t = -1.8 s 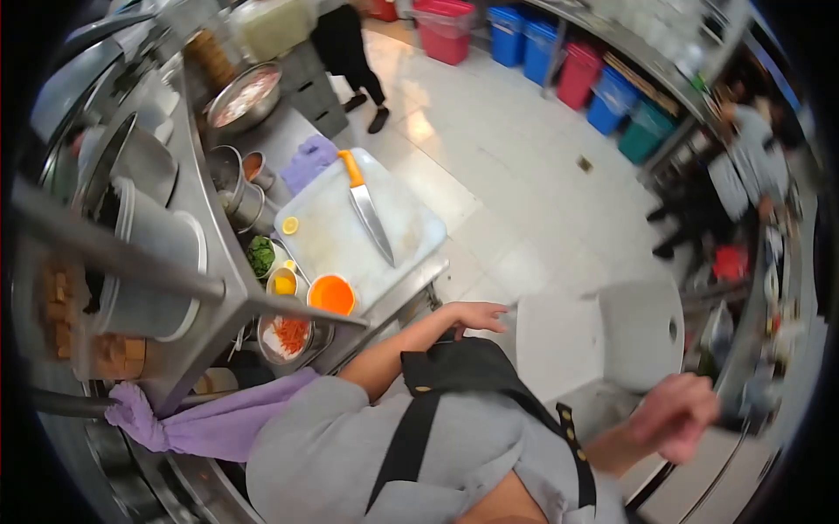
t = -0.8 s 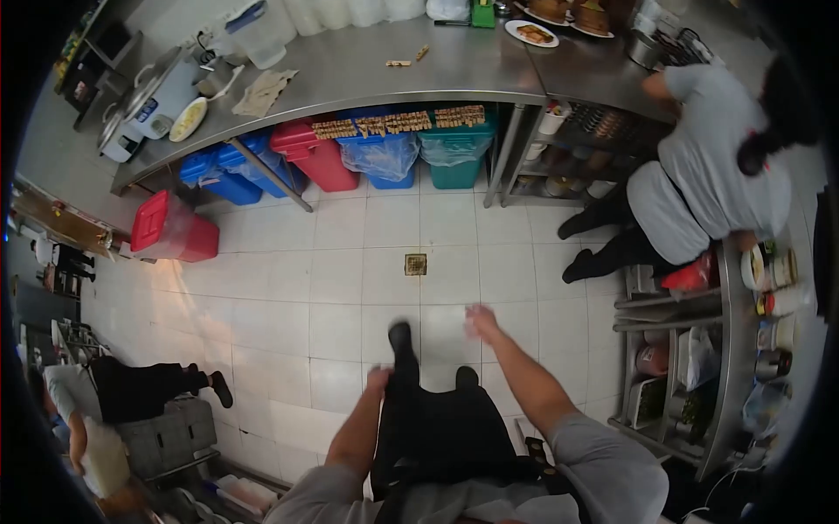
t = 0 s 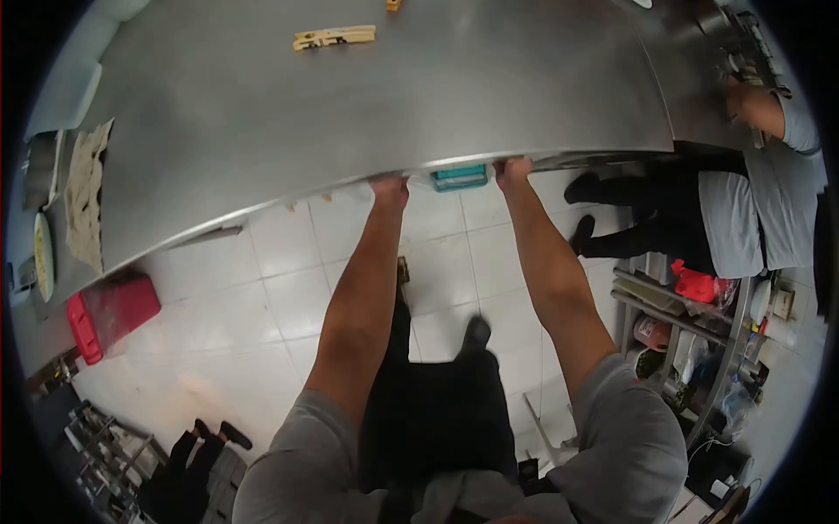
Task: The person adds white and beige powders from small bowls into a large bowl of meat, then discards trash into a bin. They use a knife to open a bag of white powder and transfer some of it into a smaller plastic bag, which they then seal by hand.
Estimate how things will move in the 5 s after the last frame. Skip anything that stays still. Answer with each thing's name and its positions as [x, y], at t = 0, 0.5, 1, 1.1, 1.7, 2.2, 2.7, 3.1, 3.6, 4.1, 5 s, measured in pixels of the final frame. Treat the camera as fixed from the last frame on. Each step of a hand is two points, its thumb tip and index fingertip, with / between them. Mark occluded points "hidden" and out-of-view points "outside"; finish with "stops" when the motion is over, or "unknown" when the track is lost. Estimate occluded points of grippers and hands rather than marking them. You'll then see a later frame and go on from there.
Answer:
teal plastic storage bin: [459, 181] [483, 345] [463, 276] stops
teal plastic lid: [459, 170] [460, 248] [470, 267] [437, 236] [358, 204] stops
red plastic bag: hidden hidden hidden hidden [444, 246] [461, 314] [459, 297] [463, 324] [444, 304] [439, 240] [455, 254]
small knotted clear bag of white powder: hidden hidden hidden hidden [455, 212] [455, 212] [452, 218] [454, 254] [442, 394] [429, 398] [447, 331]
left hand: [389, 151]/[388, 147] [413, 333]/[405, 317] [381, 336]/[400, 352] [341, 287]/[364, 302] [301, 237]/[294, 235] [464, 328]/[460, 302] [463, 311]/[459, 294] [462, 285]/[445, 255] [456, 386]/[433, 371] [439, 398]/[421, 384] [459, 320]/[453, 313]
right hand: [519, 140]/[513, 137] [538, 282]/[529, 287] [545, 278]/[548, 286] [512, 232]/[518, 229] [463, 252]/[460, 238] [461, 273]/[456, 265] [457, 221]/[449, 208] [451, 275]/[447, 255] [451, 282]/[441, 268] [465, 213]/[459, 198] [470, 269]/[464, 263]

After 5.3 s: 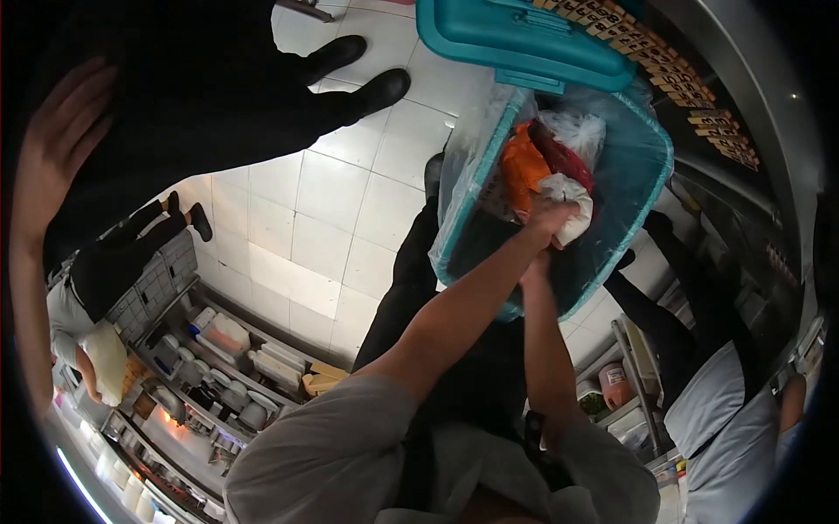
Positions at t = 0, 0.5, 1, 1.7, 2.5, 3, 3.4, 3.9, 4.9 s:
teal plastic storage bin: [553, 203] [553, 203] [553, 203] [553, 203] [590, 146] hidden hidden hidden hidden
teal plastic lid: [524, 42] [524, 42] [543, 54] [575, 213] [644, 147] hidden hidden hidden hidden
small knotted clear bag of white powder: [566, 208] [541, 201] [451, 57] [454, 328] [608, 260] [582, 302] [563, 330] [409, 485] [272, 513]
large flat bag of white powder: hidden hidden [490, 266] [517, 404] [469, 386] [449, 385] [341, 385] [259, 475] [279, 470]
left hand: [577, 206]/[565, 200] [535, 188]/[522, 171] [431, 47]/[447, 38] [454, 293]/[452, 272] [599, 242]/[609, 213] [606, 177]/[600, 157] [555, 335]/[564, 311] [434, 475]/[412, 460] [280, 502]/[282, 499]
right hand: [525, 229]/[517, 221] [484, 192]/[486, 182] [501, 299]/[520, 290] [514, 420]/[529, 430] [471, 388]/[476, 390] [456, 410]/[458, 414] [333, 427]/[324, 419] [252, 497]/[249, 493] [275, 502]/[273, 503]

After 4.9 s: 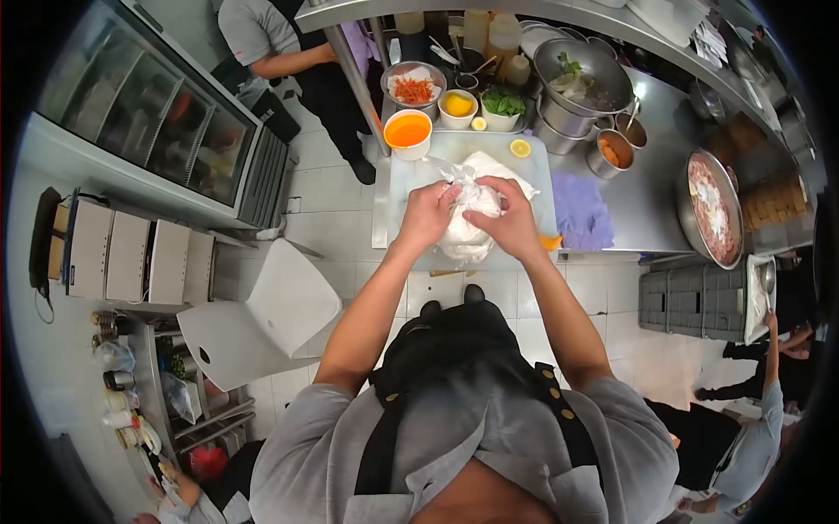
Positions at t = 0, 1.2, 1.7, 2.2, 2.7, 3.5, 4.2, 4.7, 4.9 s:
small knotted clear bag of white powder: [468, 220] [279, 254] [319, 234] [338, 230] [328, 211] [248, 127] [267, 46] [297, 2] outside
left hand: [457, 189]/[453, 193] [269, 224]/[268, 222] [316, 197]/[315, 202] [329, 192]/[331, 188] [330, 184]/[323, 189] [248, 110]/[250, 109] [275, 37]/[277, 40] outside outside
right hand: [471, 211]/[480, 182] [277, 234]/[278, 222] [319, 214]/[325, 205] [342, 206]/[343, 195] [333, 191]/[329, 180] [251, 111]/[258, 108] [270, 34]/[273, 33] outside outside

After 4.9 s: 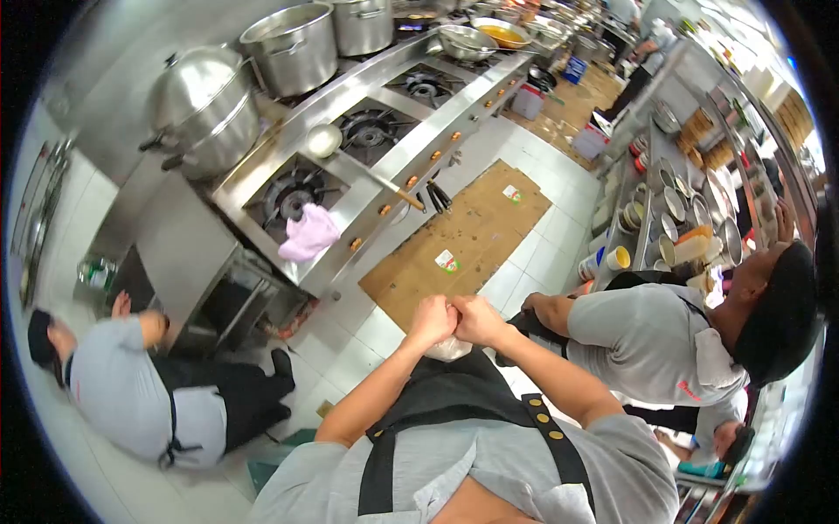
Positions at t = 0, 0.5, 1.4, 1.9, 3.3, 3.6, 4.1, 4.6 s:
small knotted clear bag of white powder: [448, 346] [500, 208] [582, 148] [603, 155] [670, 152] [671, 153] [655, 129] [680, 151]
small metal spoon: hidden hidden [670, 214] [670, 214] [670, 214] [670, 210] [674, 217] [693, 227]
left hand: [453, 301]/[445, 306] [502, 183]/[499, 189] [598, 151]/[593, 151] [617, 158]/[614, 157] [681, 164]/[678, 164] [676, 157]/[676, 158] [659, 130]/[663, 134] [687, 139]/[691, 145]
right hand: [453, 313]/[457, 309] [544, 172]/[548, 170] [598, 149]/[600, 149] [616, 164]/[617, 166] [681, 165]/[683, 166] [681, 183]/[684, 187] [691, 202]/[691, 206] [682, 165]/[686, 173]

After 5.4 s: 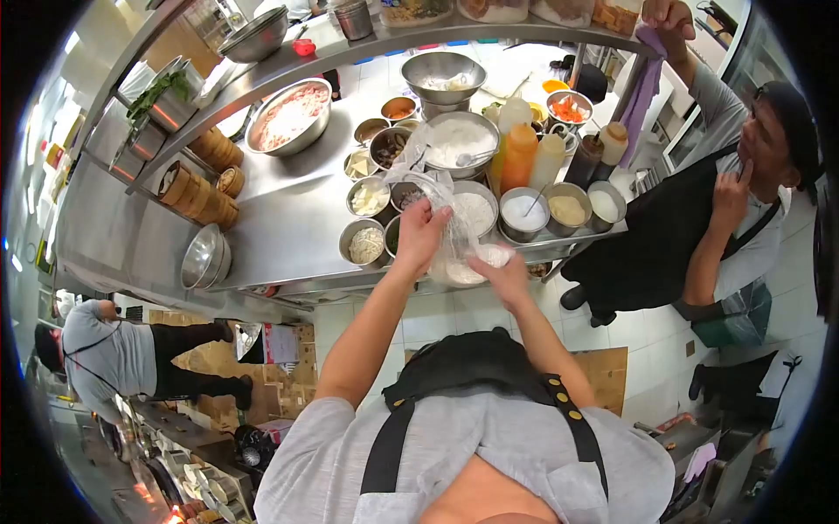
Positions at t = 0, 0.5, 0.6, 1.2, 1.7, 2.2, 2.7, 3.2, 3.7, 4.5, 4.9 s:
small knotted clear bag of white powder: [461, 246] [478, 174] [481, 182] [547, 189] [504, 191] [495, 179] [491, 178] [509, 205] [507, 213] [490, 209] [498, 215]
left hand: [450, 208]/[450, 199] [438, 153]/[434, 130] [460, 147]/[451, 107] [562, 120]/[552, 116] [446, 200]/[440, 186] [444, 193]/[440, 191] [450, 195]/[446, 188] [449, 195]/[449, 181] [405, 244]/[408, 247] [407, 250]/[375, 259] [405, 248]/[373, 257]
right hand: [476, 251]/[481, 236] [510, 167]/[506, 158] [510, 175]/[508, 165] [517, 252]/[526, 209] [528, 203]/[535, 189] [534, 180]/[538, 179] [523, 164]/[527, 158] [536, 203]/[540, 188] [547, 207]/[541, 193] [541, 203]/[531, 189] [545, 209]/[539, 193]

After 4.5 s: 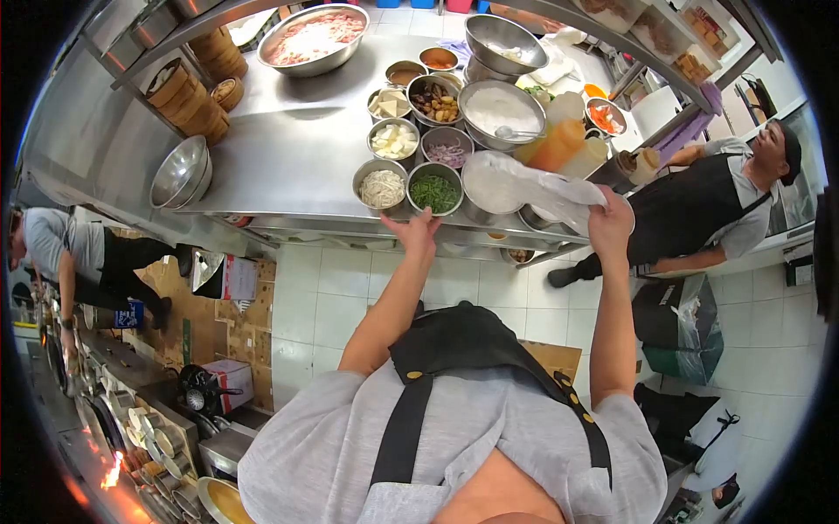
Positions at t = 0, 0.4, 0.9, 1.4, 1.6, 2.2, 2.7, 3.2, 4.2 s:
small knotted clear bag of white powder: [544, 191] [546, 199] [562, 206] [538, 228] [543, 247] [458, 210] [486, 217] [510, 225] [675, 362]
left hand: [430, 207]/[387, 208] [428, 205]/[385, 206] [344, 173]/[326, 170] [368, 69]/[362, 73] [388, 68]/[382, 75] [361, 92]/[368, 102] [345, 152]/[347, 153] [410, 228]/[413, 234] [499, 235]/[483, 230]
right hand: [594, 202]/[589, 186] [593, 208]/[591, 191] [609, 220]/[609, 203] [569, 254]/[569, 245] [539, 277]/[532, 268] [468, 237]/[457, 223] [480, 244]/[471, 230] [501, 248]/[500, 231] [652, 373]/[659, 363]

